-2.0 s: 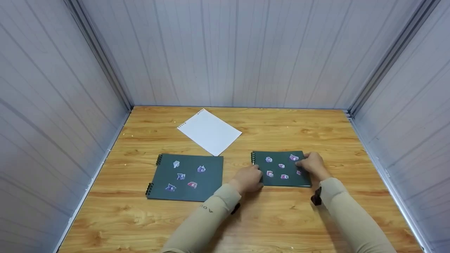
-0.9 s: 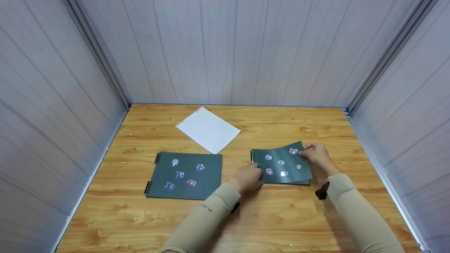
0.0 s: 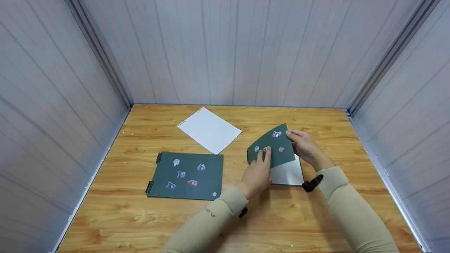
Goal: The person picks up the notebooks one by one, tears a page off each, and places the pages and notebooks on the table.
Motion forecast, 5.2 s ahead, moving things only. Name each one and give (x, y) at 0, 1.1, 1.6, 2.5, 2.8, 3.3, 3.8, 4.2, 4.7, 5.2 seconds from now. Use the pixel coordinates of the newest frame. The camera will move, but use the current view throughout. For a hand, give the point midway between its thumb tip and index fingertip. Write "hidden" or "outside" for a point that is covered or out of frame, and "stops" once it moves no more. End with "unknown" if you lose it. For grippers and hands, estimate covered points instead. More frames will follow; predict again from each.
small white notebook page: (287, 174) (293, 163) (300, 164) (300, 164) (300, 164) (300, 164) (300, 163) (300, 162) (303, 161) (304, 158)
left hand: (268, 157) (236, 142) (231, 161) (265, 161) stops
right hand: (281, 132) (288, 160) (295, 161) (301, 156) (304, 156) (304, 156) (303, 155) (309, 149) (314, 153) (322, 156)

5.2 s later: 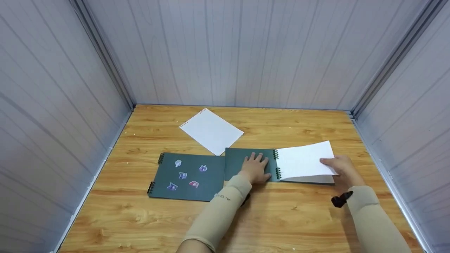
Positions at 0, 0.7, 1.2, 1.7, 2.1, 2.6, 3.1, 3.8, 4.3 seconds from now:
small white notebook page: (307, 161) (305, 170) (306, 172) (307, 173) (307, 173) (308, 175) (313, 179) (324, 176) (330, 157)
right hand: (325, 158) (315, 177) (313, 177) (315, 177) (316, 178) (319, 180) (328, 184) (340, 177) (345, 161)

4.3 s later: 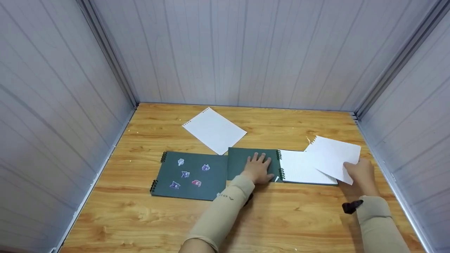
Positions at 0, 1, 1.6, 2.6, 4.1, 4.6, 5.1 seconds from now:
small white notebook page: (333, 158) (300, 131) (295, 137) (288, 139) stops
right hand: (348, 163) (319, 133) (315, 134) (311, 147) (320, 169) (315, 169) (304, 173)

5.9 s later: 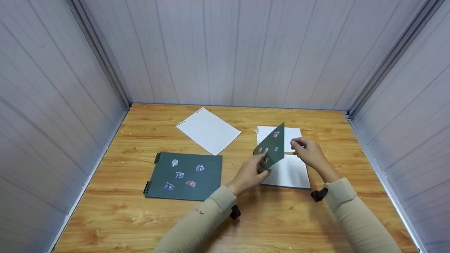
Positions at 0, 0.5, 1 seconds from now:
left hand: (266, 159) (274, 167) (257, 165)
right hand: (290, 141) (296, 141) (303, 157)

